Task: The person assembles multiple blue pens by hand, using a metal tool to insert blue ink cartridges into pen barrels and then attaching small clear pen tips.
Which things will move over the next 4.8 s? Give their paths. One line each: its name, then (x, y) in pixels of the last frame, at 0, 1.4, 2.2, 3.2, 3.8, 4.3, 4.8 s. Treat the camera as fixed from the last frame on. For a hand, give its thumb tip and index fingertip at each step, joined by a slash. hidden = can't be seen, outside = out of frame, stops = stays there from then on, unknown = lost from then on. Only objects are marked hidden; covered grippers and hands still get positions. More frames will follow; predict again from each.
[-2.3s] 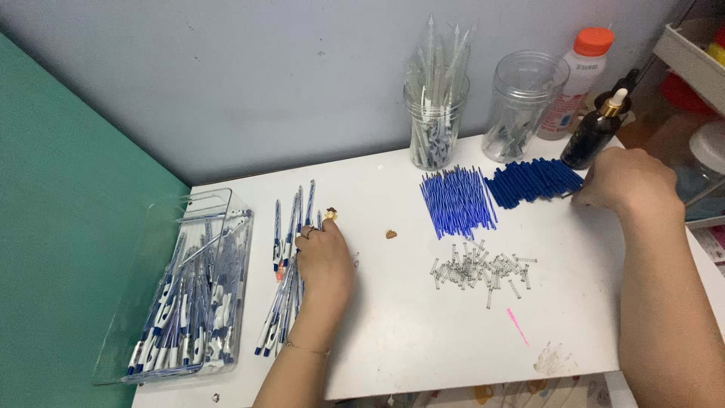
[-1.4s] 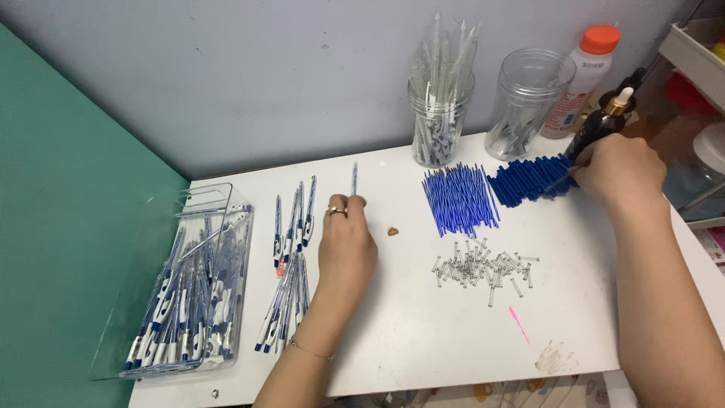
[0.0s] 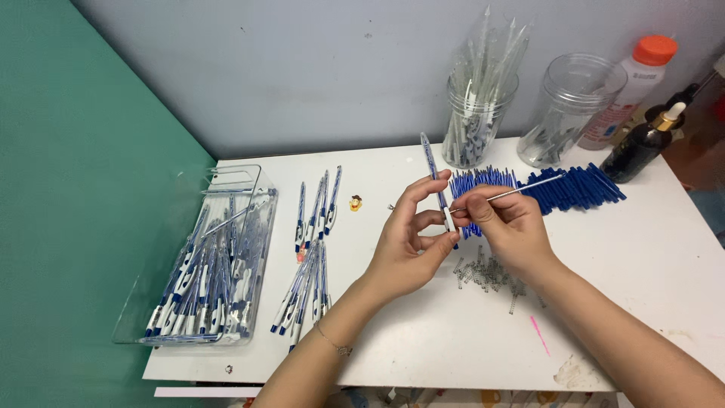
thin metal tool: (510, 192) (521, 188) (500, 241) (488, 244) (504, 233) (569, 184) (530, 205)
clear pen barrel with white clip: (437, 187) (424, 184) (406, 172) (396, 169) (347, 175) (444, 211) (439, 197)
blue ink cartridge: hidden hidden hidden (430, 222) (424, 202) (514, 157) (484, 162)
dark blue pen plunger: (455, 245) (454, 237) (443, 230) hidden hidden hidden hidden
left hand: (453, 236)/(446, 187) (452, 222)/(424, 169) (436, 211)/(409, 168) (423, 207)/(396, 162) (373, 185)/(375, 163) (452, 246)/(456, 243) (467, 229)/(461, 223)
right hand: (469, 194)/(458, 205) (488, 178)/(468, 189) (449, 225)/(441, 246) (441, 232)/(424, 239) (453, 226)/(441, 233) (523, 166)/(515, 172) (477, 188)/(469, 191)

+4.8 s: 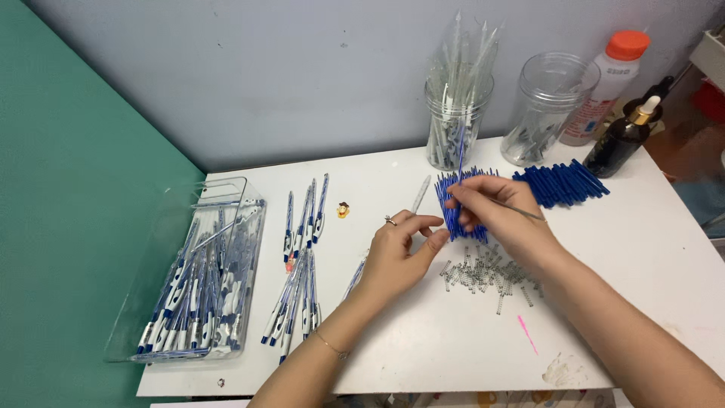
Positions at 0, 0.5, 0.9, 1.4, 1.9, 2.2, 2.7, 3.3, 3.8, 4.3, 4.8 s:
thin metal tool: (507, 205) (498, 212) (490, 217) (481, 224) (502, 200) (658, 138) (616, 135) (563, 177) (540, 177) (536, 176) (471, 210)
clear pen barrel with white clip: (418, 201) (424, 214) (441, 232) (421, 205) (441, 202) (587, 90) hidden hidden hidden hidden hidden
clear pen barrel with white clip: (353, 279) (353, 279) (353, 279) (353, 279) (353, 279) (353, 279) (353, 279) hidden hidden (382, 242) (390, 223)
dark blue pen plunger: hidden (433, 232) (443, 254) (427, 232) (440, 239) (438, 233) (442, 231) (510, 168) hidden hidden hidden
left hand: (446, 232)/(441, 225) (428, 241)/(429, 232) (442, 259)/(446, 253) (436, 237)/(437, 237) (448, 239)/(448, 245) (445, 238)/(447, 240) (446, 238)/(447, 238) (427, 230)/(416, 212) (384, 244)/(364, 241) (380, 209)/(381, 206) (381, 196)/(370, 191)
right hand: (455, 190)/(448, 193) (479, 208)/(484, 206) (476, 190)/(480, 196) (433, 219)/(430, 222) (458, 177)/(453, 183) (646, 87)/(651, 95) (611, 89)/(622, 66) (513, 155)/(503, 150) (523, 166)/(515, 160) (482, 172)/(463, 172) (423, 224)/(416, 225)

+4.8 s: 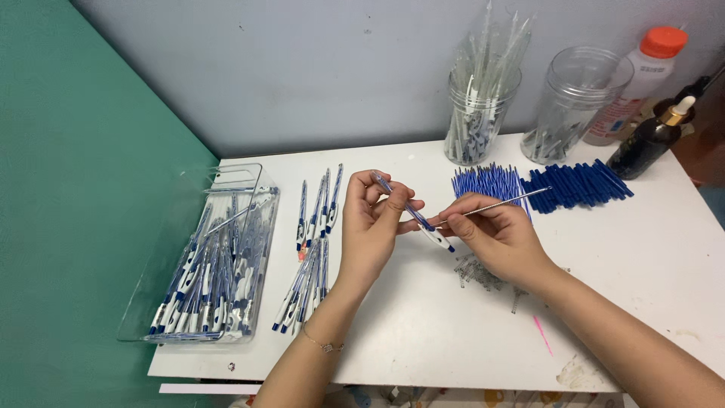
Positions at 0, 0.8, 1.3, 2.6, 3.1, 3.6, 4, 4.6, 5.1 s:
thin metal tool: (496, 205) (500, 209) (485, 241) (499, 234) (531, 214) (568, 185) (535, 195) (529, 200) (551, 192)
clear pen barrel with white clip: (415, 214) (412, 212) (378, 198) (357, 196) (355, 226) (372, 248) (385, 264) hidden hidden
blue ink cartridge: hidden hidden hidden (425, 225) (450, 218) (461, 192) (470, 169) (491, 160) hidden
dark blue pen plunger: (450, 248) (451, 244) (428, 223) hidden hidden hidden (469, 262) (454, 218) (451, 217)
left hand: (403, 187)/(392, 181) (398, 183)/(382, 180) (343, 172)/(336, 166) (327, 171)/(322, 160) (330, 171)/(328, 166) (458, 234)/(453, 233) (478, 267)/(470, 261) (452, 236)/(451, 241) (450, 234)/(448, 238)
right hand: (446, 217)/(437, 219) (449, 216)/(439, 216) (442, 229)/(432, 235) (452, 230)/(441, 243) (479, 216)/(469, 230) (536, 181)/(524, 196) (497, 184)/(484, 190) (495, 185)/(487, 191) (481, 194)/(488, 212)

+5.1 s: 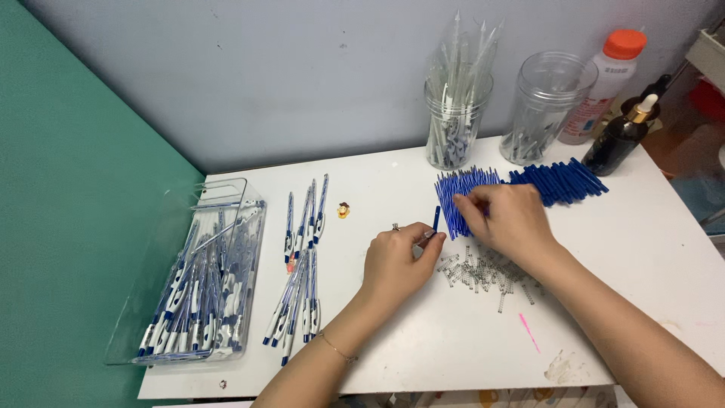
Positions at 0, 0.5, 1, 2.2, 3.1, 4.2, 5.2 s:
thin metal tool: (530, 192) (550, 184) (569, 176) (606, 106) (508, 223) (500, 195) (493, 189)
clear pen barrel with white clip: hidden (401, 223) (412, 243) hidden hidden hidden hidden
clear pen barrel with white clip: (321, 210) (321, 210) (321, 210) (321, 210) (338, 187) (417, 192) (409, 194)
left hand: (435, 238)/(434, 241) (419, 220)/(413, 212) (411, 211)/(428, 209) (317, 232)/(308, 214) (344, 196)/(343, 201) (429, 225)/(435, 218) (432, 229)/(433, 219)
right hand: (463, 197)/(471, 215) (523, 163)/(519, 153) (561, 154)/(567, 160) (591, 71)/(618, 41) (474, 190)/(465, 163) (470, 193)/(457, 202) (474, 188)/(463, 199)

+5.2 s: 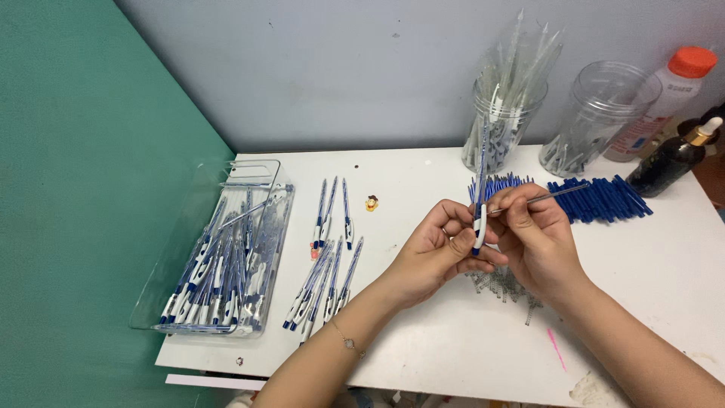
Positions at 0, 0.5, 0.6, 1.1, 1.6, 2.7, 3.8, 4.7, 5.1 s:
thin metal tool: (542, 197) (538, 196) (540, 197) (502, 256) (505, 254) (506, 251) (584, 210) (560, 214) (489, 228)
clear pen barrel with white clip: (481, 190) (485, 190) (485, 191) (435, 168) (426, 169) (423, 165) (468, 213) (455, 194) (452, 194)
blue ink cartridge: hidden hidden hidden hidden hidden (452, 217) (536, 148) (532, 155) hidden
dark blue pen plunger: (476, 250) (474, 253) (474, 253) (464, 239) (455, 226) hidden (540, 212) (481, 222) (470, 222)
left hand: (472, 231)/(472, 222) (473, 232)/(472, 223) (474, 234)/(473, 224) (456, 209)/(464, 188) (445, 206)/(454, 191) (446, 200)/(450, 182) (469, 262)/(454, 243) (479, 238)/(454, 245) (466, 235)/(445, 241)
right hand: (521, 194)/(507, 204) (518, 194)/(502, 207) (518, 196)/(502, 209) (464, 228)/(462, 225) (458, 229)/(452, 249) (462, 226)/(446, 233) (538, 165)/(522, 171) (514, 173)/(502, 180) (497, 214)/(502, 207)

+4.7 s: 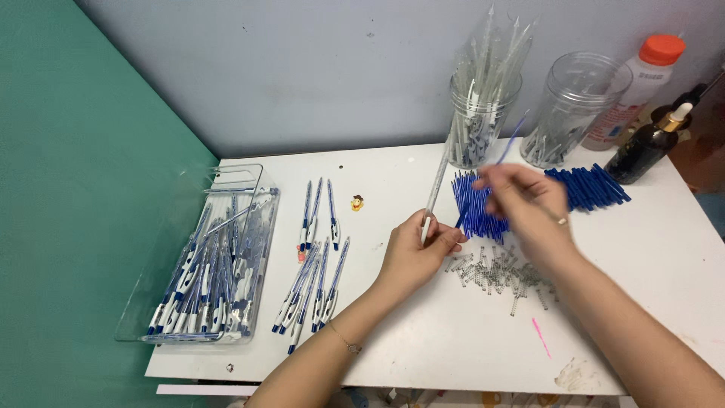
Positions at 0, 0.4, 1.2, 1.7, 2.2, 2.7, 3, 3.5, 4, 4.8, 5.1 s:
thin metal tool: (537, 204) (473, 221) (569, 179) (575, 181) (514, 213) (620, 112) (610, 137) (596, 173) (585, 202) (581, 218) (609, 221)
clear pen barrel with white clip: (436, 189) (434, 190) (432, 187) (443, 191) (464, 205) hidden hidden hidden hidden hidden hidden
blue and white pen: (333, 214) (333, 214) (333, 214) (333, 214) (333, 214) (333, 214) (333, 214) (345, 190) (335, 193) (348, 186) (353, 181)
left hand: (461, 231)/(436, 239) (449, 229)/(428, 236) (439, 218)/(428, 231) (432, 228)/(433, 238) (450, 234)/(451, 235) (351, 224)/(347, 213) (346, 228)/(341, 214) (341, 228)/(340, 214) (335, 227)/(326, 210) (334, 217)/(332, 196) (334, 211)/(335, 197)
right hand: (491, 165)/(481, 173) (479, 207)/(484, 200) (547, 155)/(548, 144) (563, 165)/(578, 168) (472, 187)/(462, 176) (599, 84)/(646, 45) (593, 162)/(592, 156) (602, 189)/(578, 187) (601, 207)/(573, 186) (585, 233)/(599, 236) (597, 214)/(600, 213)

